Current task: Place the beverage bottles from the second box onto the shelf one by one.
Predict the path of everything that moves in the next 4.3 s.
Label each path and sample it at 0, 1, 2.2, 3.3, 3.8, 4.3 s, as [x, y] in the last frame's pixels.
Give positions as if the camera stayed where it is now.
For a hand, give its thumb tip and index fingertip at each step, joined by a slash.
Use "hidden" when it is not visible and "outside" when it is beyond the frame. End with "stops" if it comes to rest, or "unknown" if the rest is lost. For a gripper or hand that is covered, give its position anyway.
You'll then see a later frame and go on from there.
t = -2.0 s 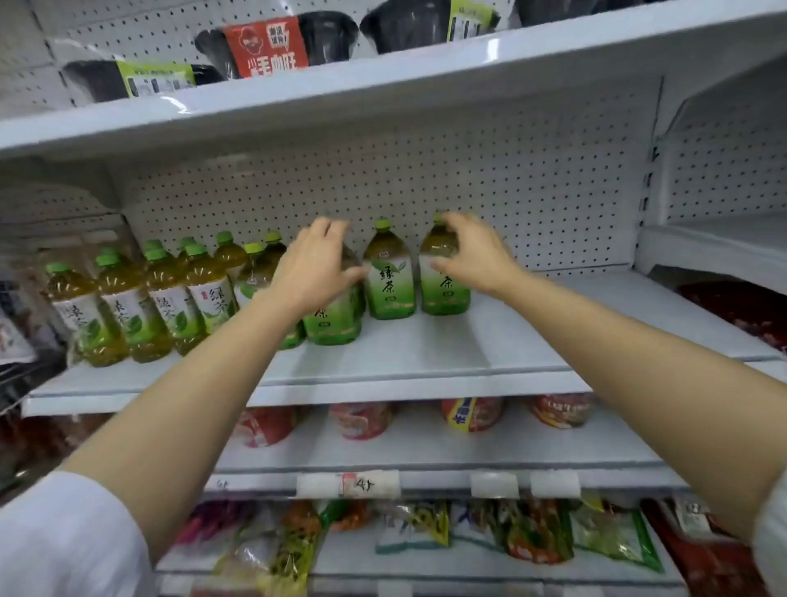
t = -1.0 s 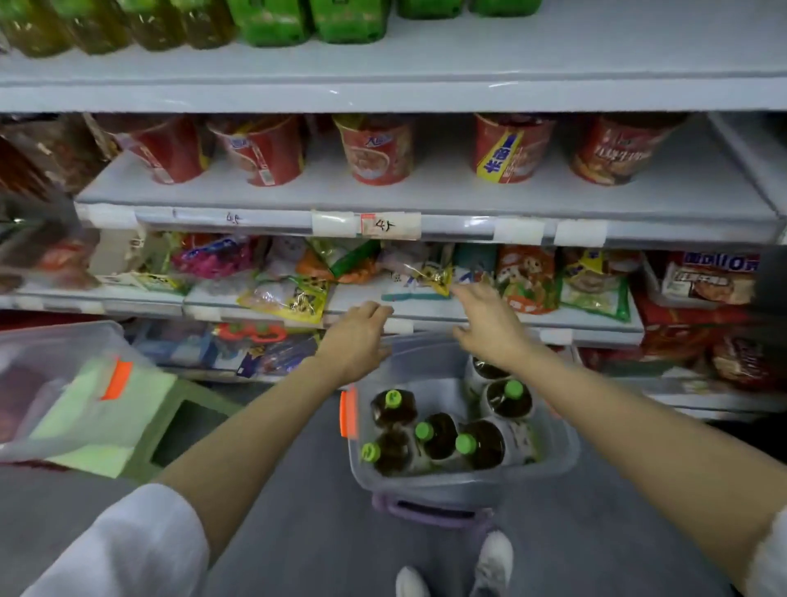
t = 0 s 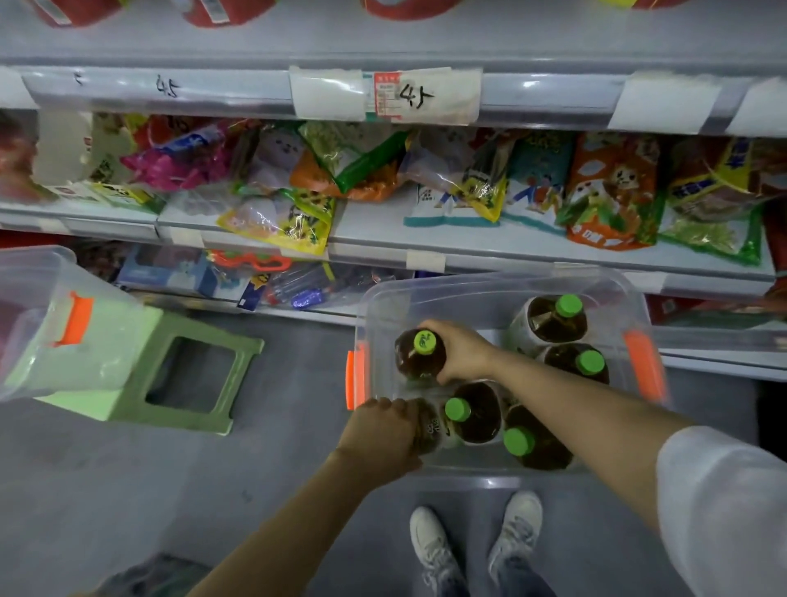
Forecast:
green tea bottle with lime cap and green label: [423, 427] [428, 379] [422, 348] hidden hidden hidden
green tea bottle with lime cap and green label: [421, 356] [469, 330] [490, 330] hidden hidden hidden
left hand: [423, 451]/[408, 410] [432, 386]/[407, 355] [424, 365]/[403, 305] unknown
right hand: [433, 383]/[415, 337] [472, 359]/[479, 309] [483, 350]/[497, 297] unknown

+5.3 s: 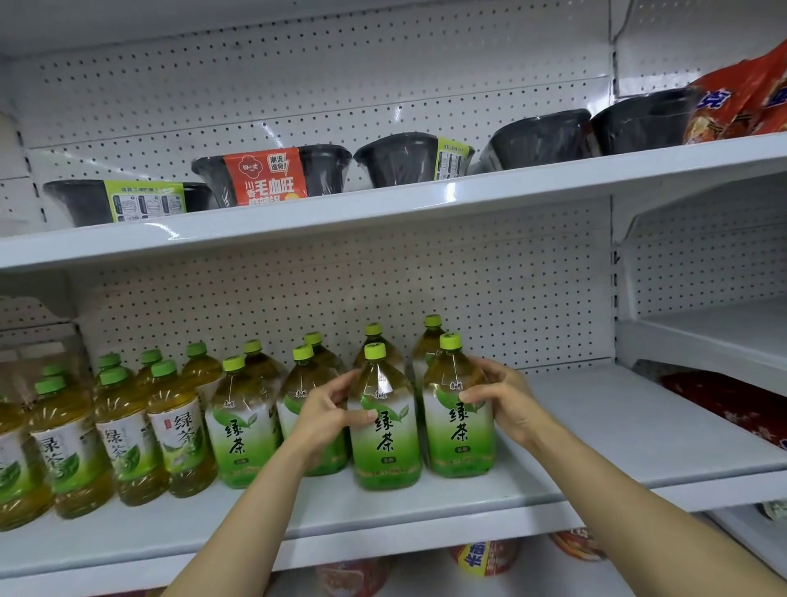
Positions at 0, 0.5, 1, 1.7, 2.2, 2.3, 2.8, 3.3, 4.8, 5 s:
green tea bottle with lime cap and green label: [384, 421] [385, 420] [383, 403] [382, 397] [383, 392] [384, 392] [383, 391] [383, 394] hidden hidden
green tea bottle with lime cap and green label: [457, 411] [457, 409] [455, 402] [450, 393] [451, 392] [451, 391] [450, 391] [449, 390] hidden hidden
left hand: [381, 421]/[362, 368] [385, 420]/[342, 384] [422, 424]/[347, 389] [419, 412]/[346, 381] [420, 412]/[348, 381] [420, 412]/[347, 382] [420, 411]/[348, 382] [404, 418]/[342, 382] outside outside
right hand: [463, 407]/[457, 364] [452, 403]/[473, 351] [429, 434]/[492, 372] [427, 425]/[482, 364] [425, 422]/[480, 363] [425, 421]/[480, 362] [426, 422]/[480, 363] [437, 418]/[493, 366] outside outside

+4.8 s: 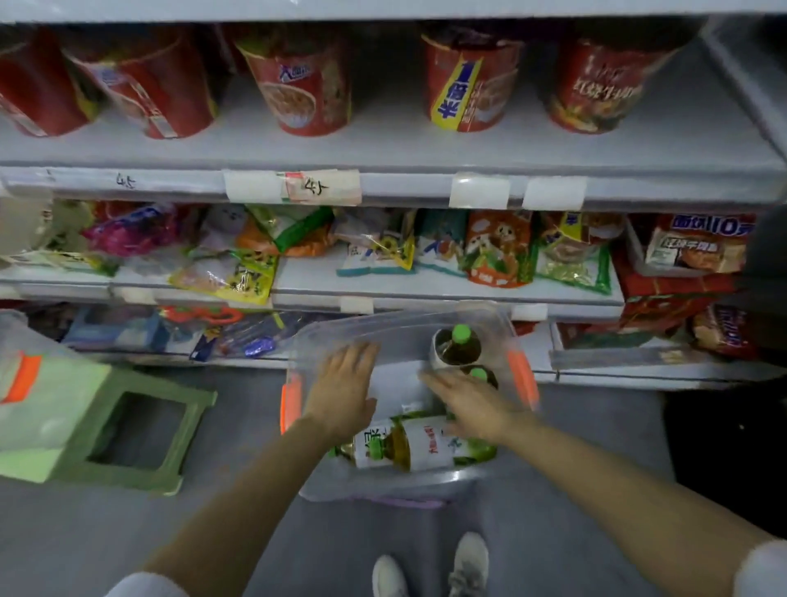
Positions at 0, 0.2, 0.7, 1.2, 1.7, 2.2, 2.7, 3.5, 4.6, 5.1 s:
green tea bottle with green cap and white label: [368, 446] [368, 446] [373, 442] [383, 424] [393, 408] [346, 379] [366, 217] outside outside outside
green tea bottle with green cap and white label: [430, 443] [418, 444] [418, 428] [409, 399] [420, 386] [436, 374] [592, 273] outside outside outside
left hand: [377, 396]/[376, 339] [363, 422]/[361, 372] [356, 449]/[349, 443] [375, 390]/[376, 395] [404, 397]/[393, 408] [360, 391]/[334, 355] [369, 245]/[370, 188] outside outside outside
right hand: [444, 417]/[423, 368] [428, 459]/[406, 408] [420, 455]/[398, 393] [389, 410]/[412, 367] [410, 393]/[424, 356] [437, 385]/[442, 344] [606, 294]/[576, 198] outside outside outside

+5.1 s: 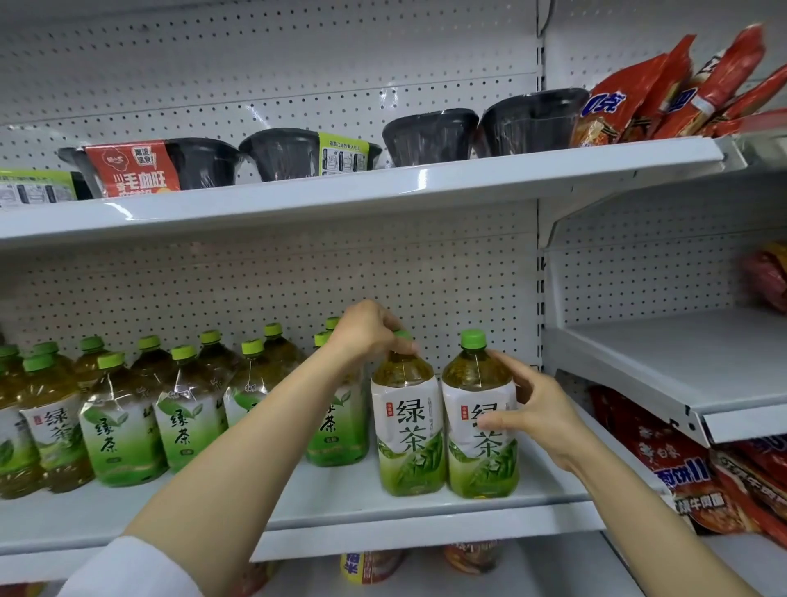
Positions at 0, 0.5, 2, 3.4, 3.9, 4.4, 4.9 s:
green tea bottle with green cap and white label: [408, 418] [398, 374] stops
green tea bottle with green cap and white label: [480, 418] [462, 378] [452, 367] stops
left hand: [419, 347]/[407, 334] [407, 314]/[394, 308] [406, 318]/[394, 311] [376, 340]/[362, 294] [336, 409]/[330, 356] outside/[269, 553] outside
right hand: [478, 431]/[484, 353] [459, 388]/[469, 330] [450, 368]/[455, 323] [442, 336]/[453, 299] [438, 384]/[450, 334] outside/[430, 516] outside

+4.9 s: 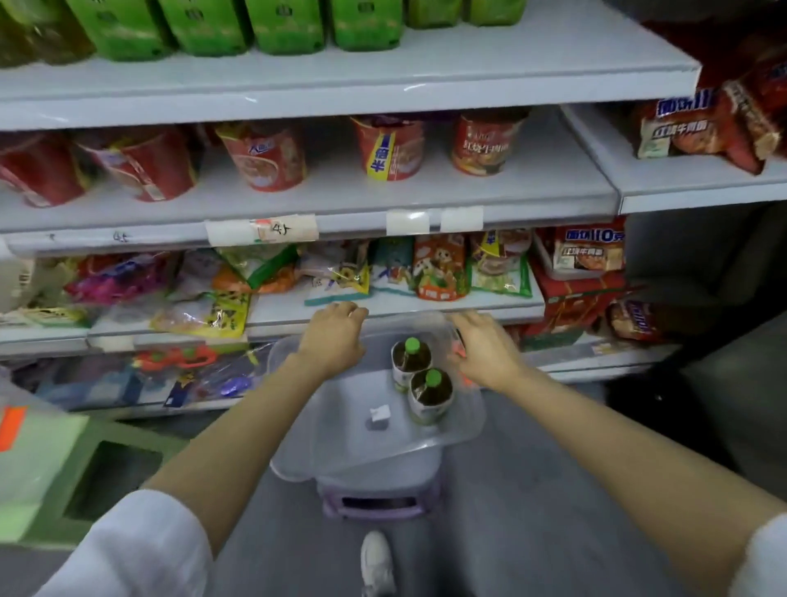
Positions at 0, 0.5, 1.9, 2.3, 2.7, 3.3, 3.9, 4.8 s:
green tea bottle with green cap and white label: [411, 363] [406, 356] [377, 331] [440, 266] [507, 125] outside outside outside
green tea bottle with green cap and white label: [430, 395] [425, 387] [433, 353] [533, 277] [622, 149] outside outside outside
left hand: [364, 345]/[362, 310] [398, 378]/[396, 339] [370, 350]/[364, 299] [418, 284]/[407, 214] [466, 153]/[446, 62] outside outside outside
right hand: [450, 353]/[449, 312] [447, 406]/[438, 369] [438, 371]/[439, 315] [526, 294]/[532, 218] [601, 171]/[614, 69] outside outside outside

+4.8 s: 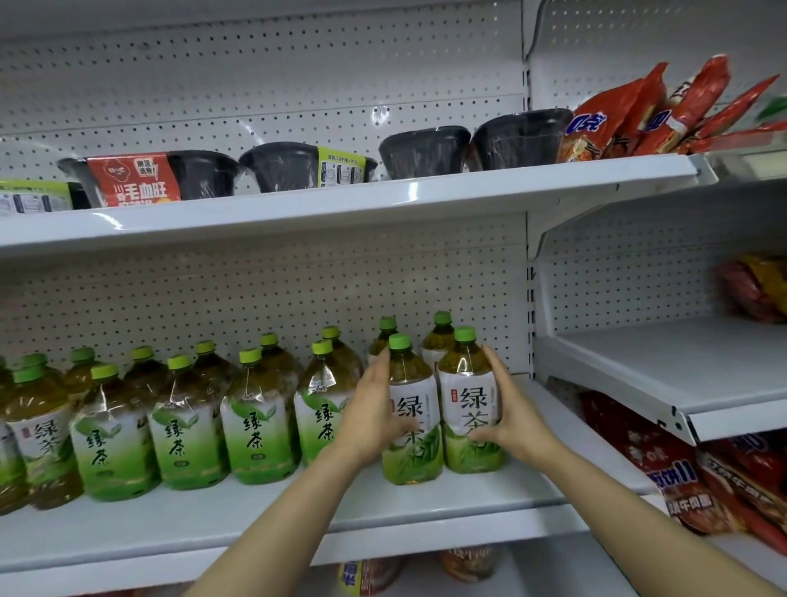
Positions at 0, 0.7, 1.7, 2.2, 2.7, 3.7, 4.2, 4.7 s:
left hand: [424, 422]/[392, 342] [411, 411]/[383, 337] [411, 409]/[382, 335] [409, 405]/[379, 333] [355, 395]/[340, 336] [262, 356]/[260, 345] [232, 362]/[230, 342] [102, 392]/[104, 346]
right hand: [466, 443]/[478, 343] [462, 426]/[475, 343] [464, 424]/[475, 341] [462, 423]/[485, 340] [427, 379]/[439, 323] [317, 382]/[317, 333] [308, 378]/[310, 327] [174, 378]/[193, 335]

